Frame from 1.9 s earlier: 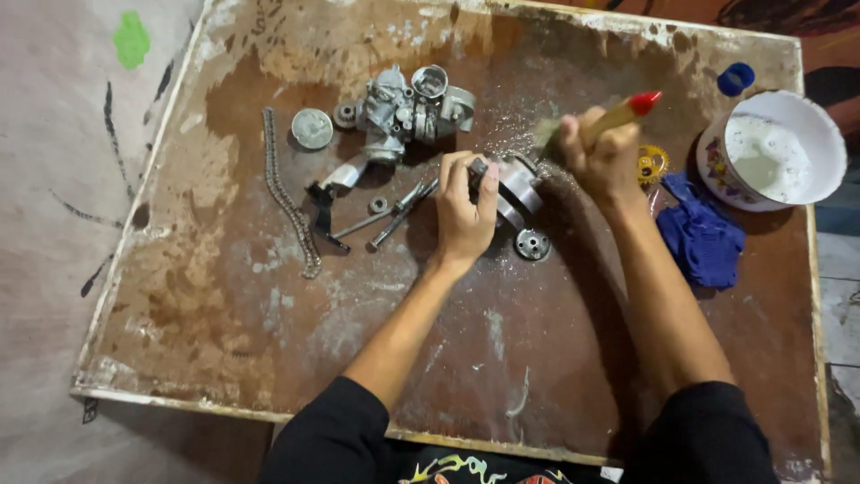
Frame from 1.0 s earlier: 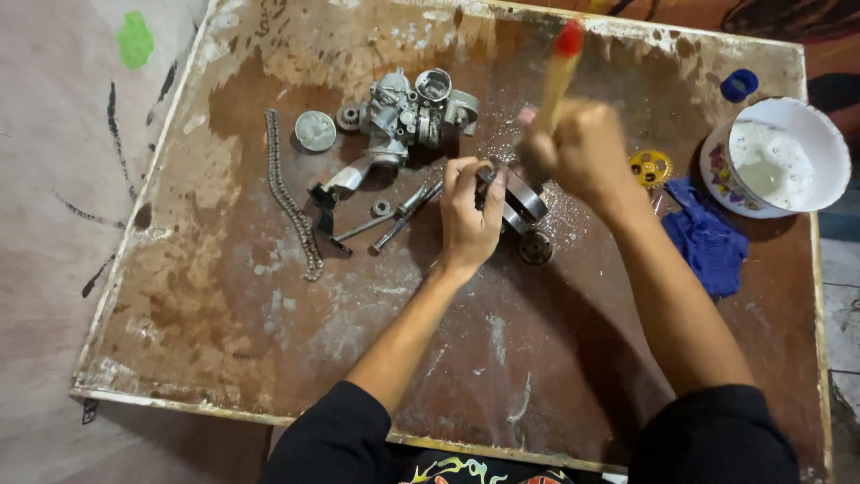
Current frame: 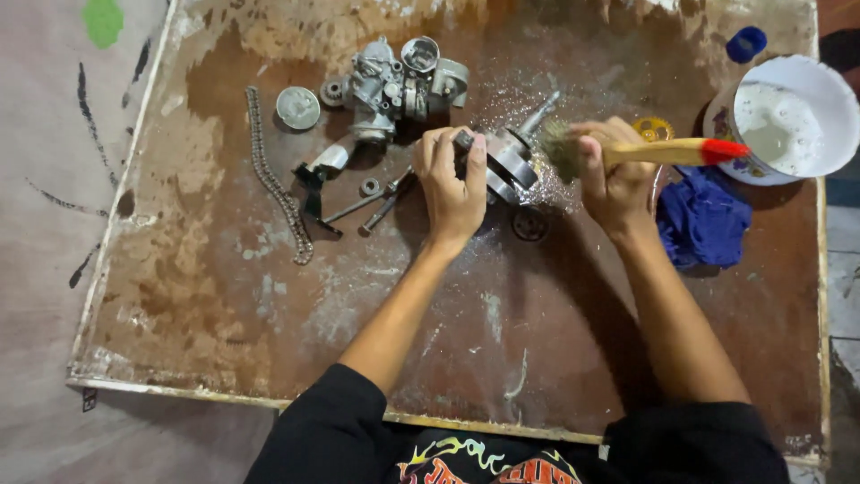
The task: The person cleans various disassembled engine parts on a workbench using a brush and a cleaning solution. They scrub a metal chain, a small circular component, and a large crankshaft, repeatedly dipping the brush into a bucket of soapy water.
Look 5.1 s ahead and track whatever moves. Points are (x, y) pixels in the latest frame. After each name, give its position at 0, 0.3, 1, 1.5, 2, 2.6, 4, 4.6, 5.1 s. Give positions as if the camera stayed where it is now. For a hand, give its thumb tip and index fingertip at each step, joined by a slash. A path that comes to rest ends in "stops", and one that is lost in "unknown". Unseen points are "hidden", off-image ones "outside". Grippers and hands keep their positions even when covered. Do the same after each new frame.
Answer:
wooden brush with red tip: (638, 152) (569, 173) (605, 166) (591, 159) (551, 96) (580, 97) (803, 102) outside outside
right hand: (578, 137)/(571, 138) (551, 171)/(553, 171) (561, 167)/(561, 175) (556, 156)/(560, 171) (522, 84)/(508, 113) (535, 88)/(525, 107) (783, 105)/(792, 113) outside outside

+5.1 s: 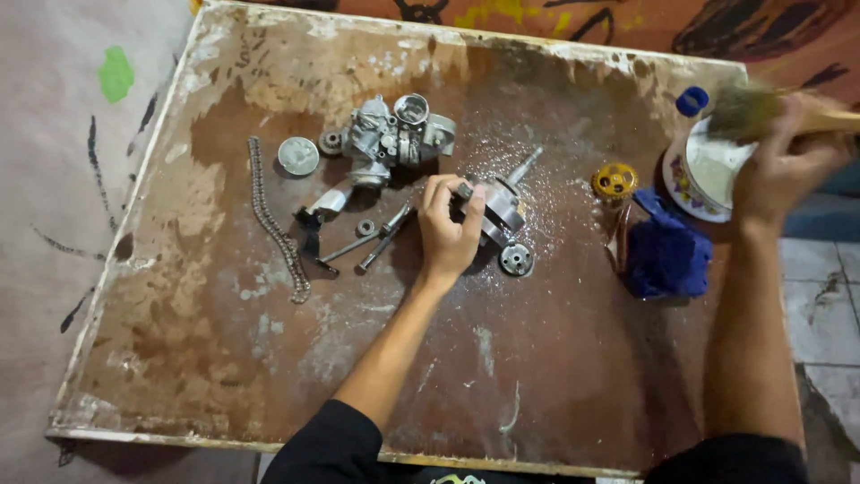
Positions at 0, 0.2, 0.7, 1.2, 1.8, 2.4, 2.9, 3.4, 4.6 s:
wooden brush with red tip: (793, 118) (617, 142) (564, 158) (556, 152) (547, 163) (550, 150) (534, 131) (585, 166) (548, 154)
left hand: (481, 191)/(467, 188) (479, 184)/(466, 181) (476, 186)/(467, 182) (477, 191)/(471, 180) (464, 175)/(466, 172) (478, 183)/(477, 177) (478, 190)/(478, 184) (475, 185)/(476, 180) (476, 184)/(476, 180)
right hand: (794, 115)/(801, 109) (565, 146)/(571, 130) (532, 177)/(534, 179) (527, 152)/(523, 163) (526, 190)/(532, 200) (524, 190)/(537, 195) (515, 140)/(523, 168) (546, 160)/(562, 181) (526, 156)/(541, 159)

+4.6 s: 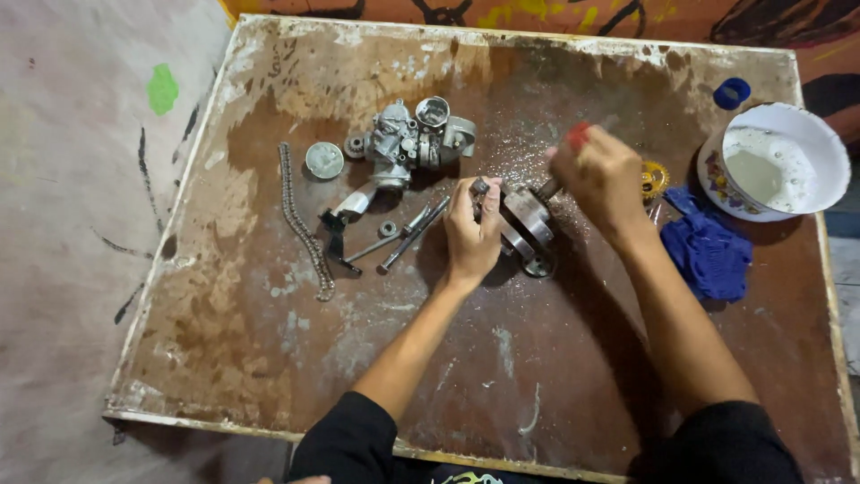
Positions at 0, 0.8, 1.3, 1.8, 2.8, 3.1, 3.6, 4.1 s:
wooden brush with red tip: (568, 155) (549, 195) (571, 173) (590, 173) (601, 170) (562, 198) (599, 150) (580, 155)
right hand: (546, 158)/(561, 160) (522, 176)/(532, 170) (550, 161)/(560, 160) (570, 158)/(576, 156) (559, 173)/(562, 164) (540, 177)/(544, 178) (561, 147)/(562, 148) (554, 145)/(556, 147)

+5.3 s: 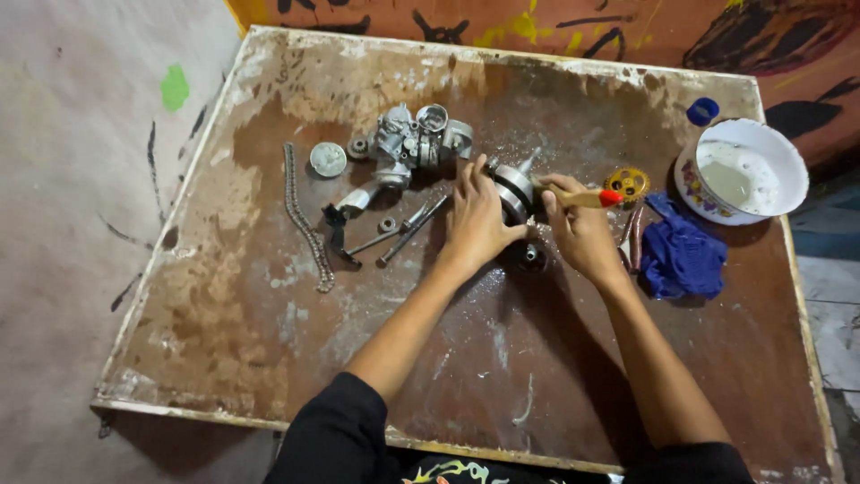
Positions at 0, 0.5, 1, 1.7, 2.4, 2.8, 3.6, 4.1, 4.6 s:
wooden brush with red tip: (575, 199) (592, 142) (710, 127) (754, 155) (757, 154) (759, 157) (607, 163) (605, 165) (571, 177)
steel crankshaft: (509, 192) (496, 171) (502, 188) (499, 199) (501, 202) (504, 201) (497, 201) (503, 202) (503, 207)
left hand: (533, 230)/(477, 157) (510, 208)/(491, 138) (508, 169)/(506, 150) (512, 178)/(505, 159) (512, 181)/(504, 161) (514, 179)/(510, 159) (506, 175)/(511, 160) stops
right hand: (548, 195)/(544, 181) (560, 144)/(553, 142) (688, 113)/(686, 115) (734, 162)/(737, 164) (730, 164)/(735, 161) (735, 163)/(739, 162) (589, 159)/(598, 169) (574, 165)/(575, 162) (555, 167)/(558, 172)

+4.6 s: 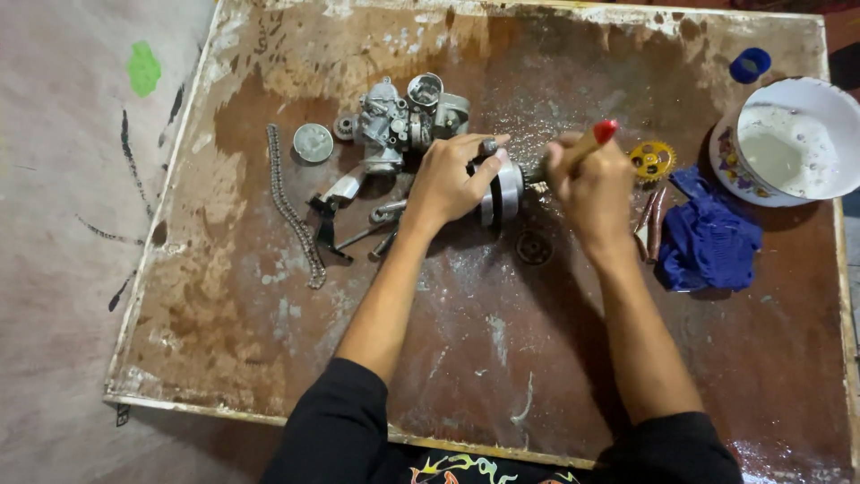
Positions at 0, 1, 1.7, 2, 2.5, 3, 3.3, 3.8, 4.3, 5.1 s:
wooden brush with red tip: (575, 155) (622, 183) (581, 207) (599, 231) (570, 256) (647, 175) (600, 143) (567, 137) (589, 127) (587, 125)
steel crankshaft: (497, 192) (506, 246) (500, 248) (487, 241) (495, 224) (482, 188) (474, 156) (470, 167) (467, 167) (470, 161)
left hand: (502, 157)/(504, 135) (505, 204)/(508, 212) (459, 220)/(463, 222) (443, 184)/(454, 202) (514, 224)/(484, 185) (477, 228)/(473, 144) (499, 183)/(452, 125) (488, 167)/(444, 130) (478, 160)/(435, 134) (477, 156)/(439, 127)
right hand: (557, 145)/(561, 149) (583, 185)/(587, 184) (540, 204)/(546, 196) (567, 231)/(560, 242) (542, 258)/(534, 249) (629, 165)/(599, 169) (581, 133)/(561, 114) (530, 139)/(534, 135) (549, 114)/(549, 118) (550, 101)/(541, 117)

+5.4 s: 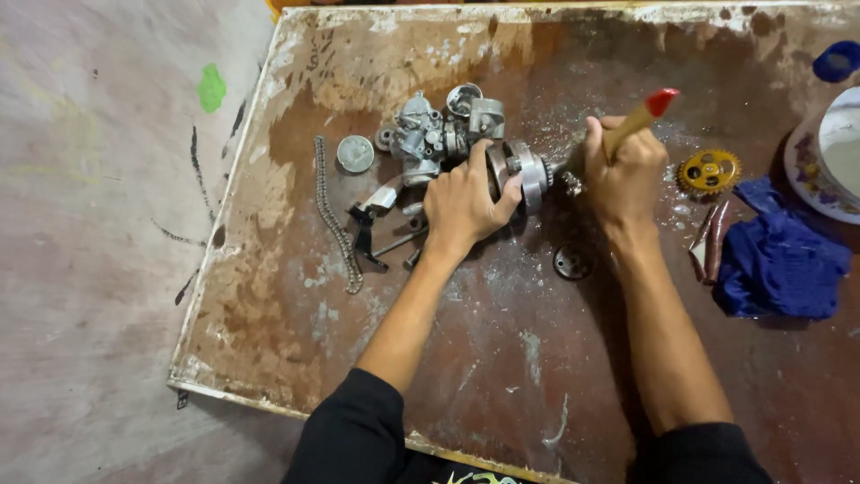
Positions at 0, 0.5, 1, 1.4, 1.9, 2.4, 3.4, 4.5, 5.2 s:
wooden brush with red tip: (622, 132) (645, 143) (594, 145) (602, 164) (619, 152) (588, 215) (574, 95) (602, 131) (583, 165)
steel crankshaft: (513, 177) (510, 174) (510, 179) (506, 178) (505, 171) (508, 178) (517, 186) (517, 176) (506, 157)
left hand: (519, 178)/(481, 143) (520, 176)/(482, 140) (516, 174)/(480, 149) (516, 177)/(479, 149) (514, 176)/(472, 145) (515, 178)/(473, 142) (524, 200)/(481, 147) (535, 226)/(479, 146) (535, 192)/(467, 150)
right hand: (591, 122)/(593, 154) (594, 117)/(582, 122) (571, 170)/(564, 173) (566, 150)/(563, 153) (566, 145)/(562, 150) (559, 199)/(559, 201) (542, 117)/(551, 128) (543, 143)/(547, 163) (543, 158)/(545, 167)

